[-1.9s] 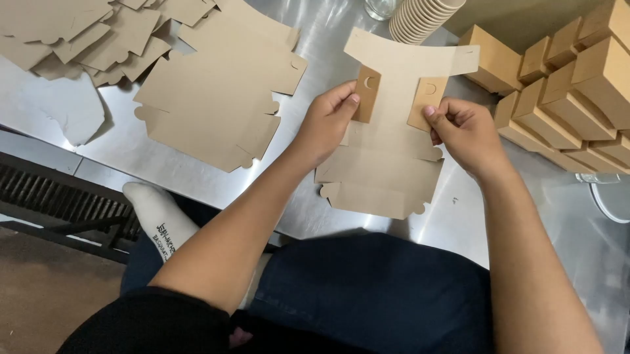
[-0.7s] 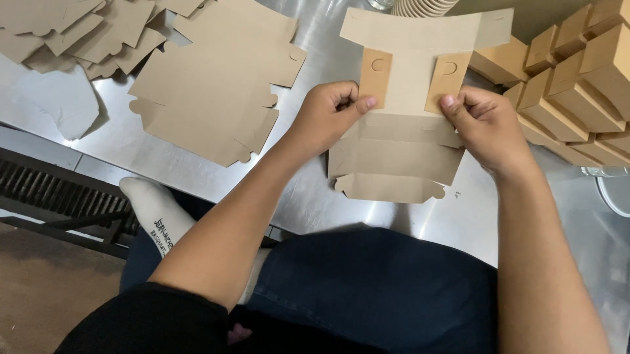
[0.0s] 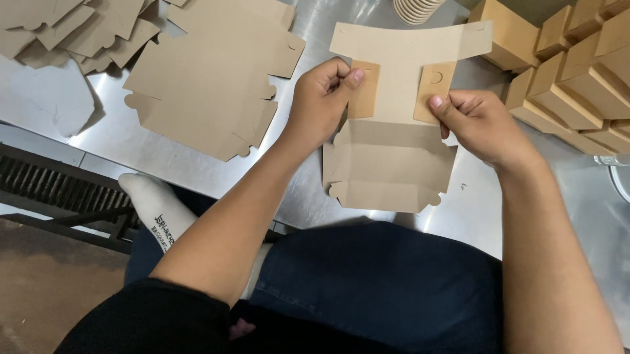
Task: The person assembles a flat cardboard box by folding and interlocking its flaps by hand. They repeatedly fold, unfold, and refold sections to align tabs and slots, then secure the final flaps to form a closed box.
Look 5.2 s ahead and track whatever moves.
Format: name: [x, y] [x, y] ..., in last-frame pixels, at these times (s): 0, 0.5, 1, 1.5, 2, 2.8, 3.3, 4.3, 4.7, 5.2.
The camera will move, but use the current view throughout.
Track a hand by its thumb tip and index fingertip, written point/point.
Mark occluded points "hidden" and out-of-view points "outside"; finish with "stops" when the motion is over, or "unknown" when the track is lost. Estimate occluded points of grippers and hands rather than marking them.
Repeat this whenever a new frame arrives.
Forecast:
brown cardboard box blank: [397, 118] [400, 126] [404, 98] [405, 121] [399, 122] [376, 142] [372, 152] [391, 166] [392, 169] [380, 146]
left hand: [360, 71]/[345, 95] [373, 82]/[362, 97] [365, 78]/[372, 81] [358, 81]/[372, 78] [373, 103]/[367, 91] [366, 107]/[364, 104] [370, 118]/[359, 119] [388, 142]/[383, 136] [393, 144]/[387, 140] [379, 108]/[375, 118]
right hand: [431, 98]/[449, 133] [459, 76]/[454, 112] [443, 85]/[449, 85] [451, 87]/[446, 85] [461, 81]/[453, 75] [412, 105]/[433, 131] [397, 113]/[418, 138] [396, 108]/[401, 127] [390, 106]/[392, 121] [407, 116]/[410, 131]

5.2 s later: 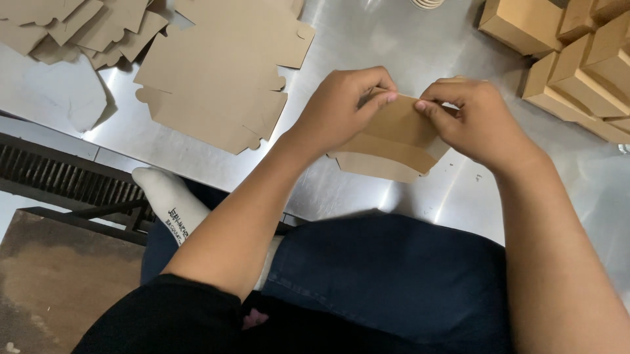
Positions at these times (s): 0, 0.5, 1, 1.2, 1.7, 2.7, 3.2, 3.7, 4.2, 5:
brown cardboard box blank: [394, 136] [399, 125] [406, 136] [403, 138] [403, 129] [423, 90] [411, 79] [409, 86] [407, 86] [417, 82]
left hand: [392, 96]/[388, 106] [386, 79]/[370, 94] [390, 88]/[371, 101] [390, 93]/[359, 102] [372, 72]/[352, 94] [395, 84]/[389, 78] [380, 65]/[380, 53] [382, 78]/[385, 62] [380, 80]/[385, 63] [349, 48]/[371, 72]
right hand: [421, 104]/[424, 119] [439, 96]/[440, 114] [446, 97]/[471, 128] [445, 100]/[468, 131] [466, 106]/[450, 92] [479, 52]/[457, 74] [462, 80]/[456, 80] [438, 92]/[442, 101] [424, 99]/[424, 88] [460, 69]/[458, 100]

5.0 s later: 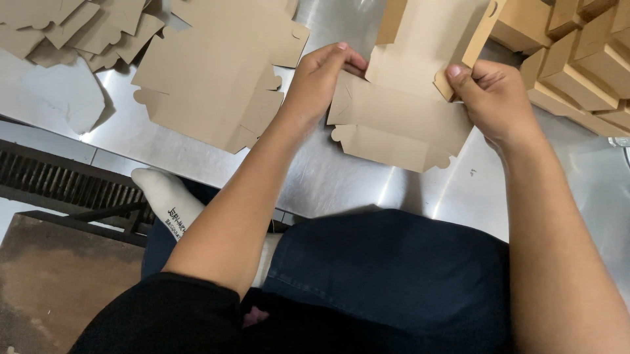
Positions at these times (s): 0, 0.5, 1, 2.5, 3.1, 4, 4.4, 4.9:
brown cardboard box blank: [409, 79] [405, 86] [402, 89] [405, 89] [408, 77] [407, 73] [402, 63] [406, 57]
left hand: [343, 46]/[365, 70] [381, 85]/[354, 92] [370, 61]/[338, 92] [383, 98]/[367, 104] [372, 78]/[370, 74] [368, 80]/[374, 47] [365, 69]/[349, 13] [368, 66]/[348, 27]
right hand: [451, 66]/[450, 96] [439, 78]/[432, 96] [434, 80]/[429, 99] [426, 92]/[432, 111] [435, 85]/[439, 91] [434, 86]/[447, 50] [432, 71]/[453, 27] [446, 60]/[492, 39]

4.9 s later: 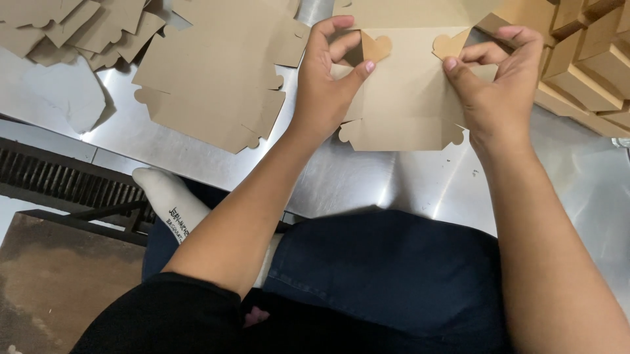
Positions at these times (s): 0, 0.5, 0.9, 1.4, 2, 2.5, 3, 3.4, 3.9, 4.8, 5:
brown cardboard box blank: [409, 57] [416, 64] [409, 106] [384, 132] [373, 134] [378, 141] [391, 142] [399, 147] [392, 114] [400, 140] [397, 150]
left hand: [372, 65]/[351, 26] [370, 68]/[365, 59] [344, 25]/[379, 52] [369, 99]/[363, 91] [367, 95]/[357, 94] [376, 106]/[377, 95] [384, 110]/[377, 111] [391, 124]/[383, 110] [378, 84]/[369, 85] [393, 107]/[388, 110] [398, 121]/[385, 124]
right hand: [450, 59]/[497, 39] [448, 68]/[465, 60] [468, 76]/[454, 69] [442, 101]/[449, 65] [408, 108]/[432, 130] [395, 106]/[422, 130] [399, 97]/[418, 116] [408, 97]/[414, 119] [433, 94]/[435, 115] [416, 95]/[451, 122] [410, 106]/[409, 119]

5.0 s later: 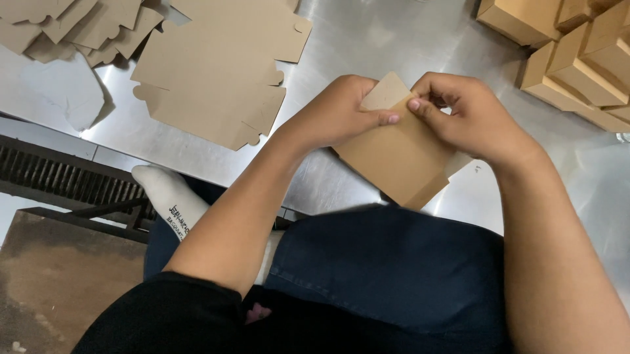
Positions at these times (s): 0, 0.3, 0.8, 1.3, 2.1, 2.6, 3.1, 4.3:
brown cardboard box blank: [400, 146] [411, 149] [407, 107] [430, 127] [401, 77] [386, 64] [382, 66] [396, 73]
left hand: [401, 117]/[387, 119] [405, 120]/[381, 123] [384, 70]/[382, 78] [365, 85]/[397, 31] [371, 50]/[321, 75] [346, 33]/[308, 77] [347, 34]/[323, 79] [358, 34]/[337, 72]
right hand: [413, 101]/[411, 114] [408, 89]/[439, 118] [464, 85]/[472, 110] [485, 72]/[502, 106] [453, 83]/[447, 94] [471, 53]/[437, 71] [413, 113]/[410, 111] [431, 81]/[452, 112]

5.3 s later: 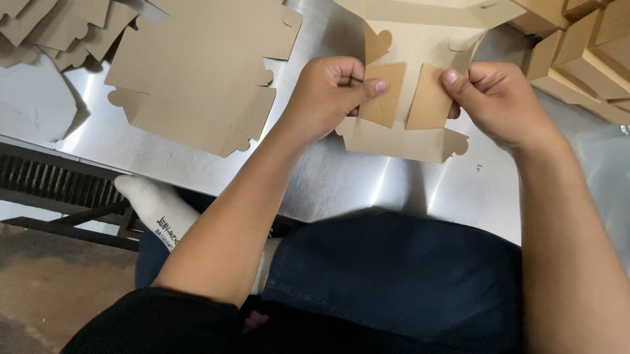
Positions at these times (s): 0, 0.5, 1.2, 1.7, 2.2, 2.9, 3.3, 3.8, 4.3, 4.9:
brown cardboard box blank: [413, 67] [405, 62] [413, 67] [409, 72] [405, 72] [403, 75] [390, 62] [392, 60] [390, 56] [406, 63]
left hand: [386, 83]/[359, 98] [376, 57]/[334, 88] [377, 79]/[345, 103] [376, 67]/[339, 96] [377, 76]/[342, 95] [375, 64]/[352, 102] [401, 99]/[351, 64] [342, 86]/[377, 50] [350, 70]/[352, 43] [365, 81]/[368, 65]
right hand: [446, 74]/[453, 108] [417, 113]/[417, 127] [435, 93]/[417, 116] [428, 88]/[442, 119] [419, 93]/[427, 113] [428, 83]/[424, 112] [392, 101]/[411, 80] [444, 96]/[426, 75] [445, 140]/[433, 77] [454, 80]/[463, 84]

